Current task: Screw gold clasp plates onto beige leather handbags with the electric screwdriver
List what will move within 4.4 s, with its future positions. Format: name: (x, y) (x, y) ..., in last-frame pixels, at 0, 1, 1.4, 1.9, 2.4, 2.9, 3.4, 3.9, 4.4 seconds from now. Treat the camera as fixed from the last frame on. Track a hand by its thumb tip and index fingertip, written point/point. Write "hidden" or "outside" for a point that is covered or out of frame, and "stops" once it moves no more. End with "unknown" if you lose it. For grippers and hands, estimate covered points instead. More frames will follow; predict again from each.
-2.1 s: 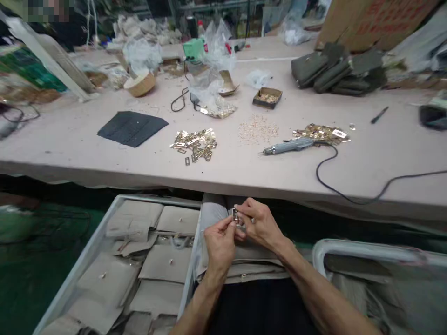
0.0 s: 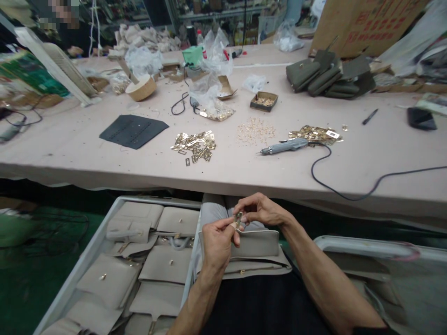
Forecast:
grey electric screwdriver: (286, 146) (286, 146) (286, 146) (283, 145) (291, 143) (298, 148) (299, 150) (299, 150) (302, 148)
beige leather handbag: (246, 252) (249, 249) (253, 250) (248, 240) (245, 240) (245, 243) stops
left hand: (239, 221)/(242, 218) (243, 223)/(243, 219) (245, 217)/(246, 225) (241, 213)/(242, 222) stops
right hand: (242, 223)/(234, 216) (241, 215)/(234, 215) (238, 216)/(234, 216) (284, 138)/(300, 142) (293, 137)/(297, 141) (295, 139)/(298, 141) (296, 140)/(300, 140) (295, 139)/(301, 143) (298, 137)/(305, 141)

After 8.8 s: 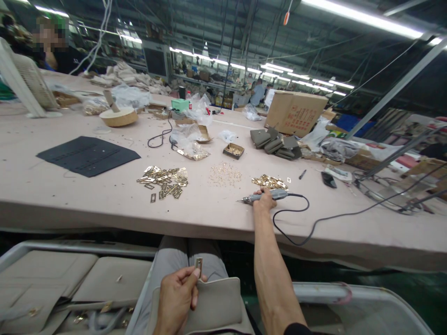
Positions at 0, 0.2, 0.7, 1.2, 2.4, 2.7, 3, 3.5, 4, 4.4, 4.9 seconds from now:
grey electric screwdriver: (265, 196) (265, 196) (265, 197) (262, 200) (229, 230) (228, 232) (224, 231) (221, 236) (255, 217) (256, 209) (249, 191)
beige leather handbag: (209, 307) (208, 307) (208, 308) (205, 315) (203, 316) (202, 317) (203, 317) (201, 320) (200, 312) (202, 316) (206, 299)
gold clasp plate: (199, 265) (199, 265) (198, 265) (198, 265) (197, 266) (198, 266) (199, 266) (199, 270) (196, 260) (196, 260) (197, 254)
left hand: (205, 265)/(204, 277) (204, 266)/(204, 278) (204, 266)/(203, 277) (204, 263)/(205, 275) (200, 266)/(204, 276) (201, 265)/(204, 276) (202, 267)/(205, 276) (201, 267)/(205, 275) (203, 266)/(201, 261) (203, 263)/(202, 260) (202, 256)/(202, 262)
right hand: (263, 187)/(267, 191) (262, 187)/(267, 191) (263, 186)/(266, 191) (259, 187)/(262, 192) (214, 222)/(219, 221) (212, 224)/(217, 223) (206, 225)/(211, 225) (199, 240)/(205, 234) (245, 207)/(252, 207) (250, 197)/(256, 197) (249, 179)/(252, 184)

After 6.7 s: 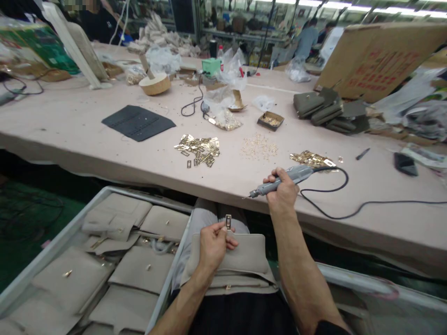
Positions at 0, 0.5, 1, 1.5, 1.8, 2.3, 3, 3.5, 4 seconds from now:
grey electric screwdriver: (282, 181) (262, 200) (260, 201) (262, 201) (263, 203) (264, 204) (264, 208) (265, 207) (261, 212)
right hand: (276, 169)/(280, 173) (251, 190)/(256, 190) (249, 190)/(255, 190) (251, 190)/(256, 191) (252, 190)/(257, 191) (252, 192)/(257, 193) (250, 195)/(253, 196) (252, 194)/(255, 196) (238, 204)/(242, 203)

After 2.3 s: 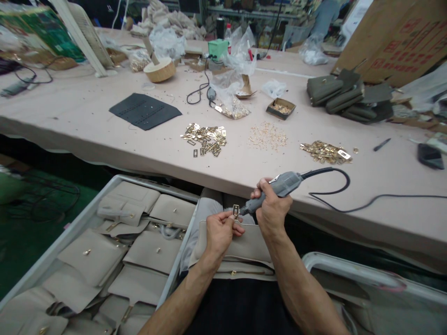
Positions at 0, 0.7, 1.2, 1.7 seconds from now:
right hand: (261, 179)/(266, 181) (260, 182)/(262, 183) (262, 181)/(265, 183) (248, 190)/(252, 189)

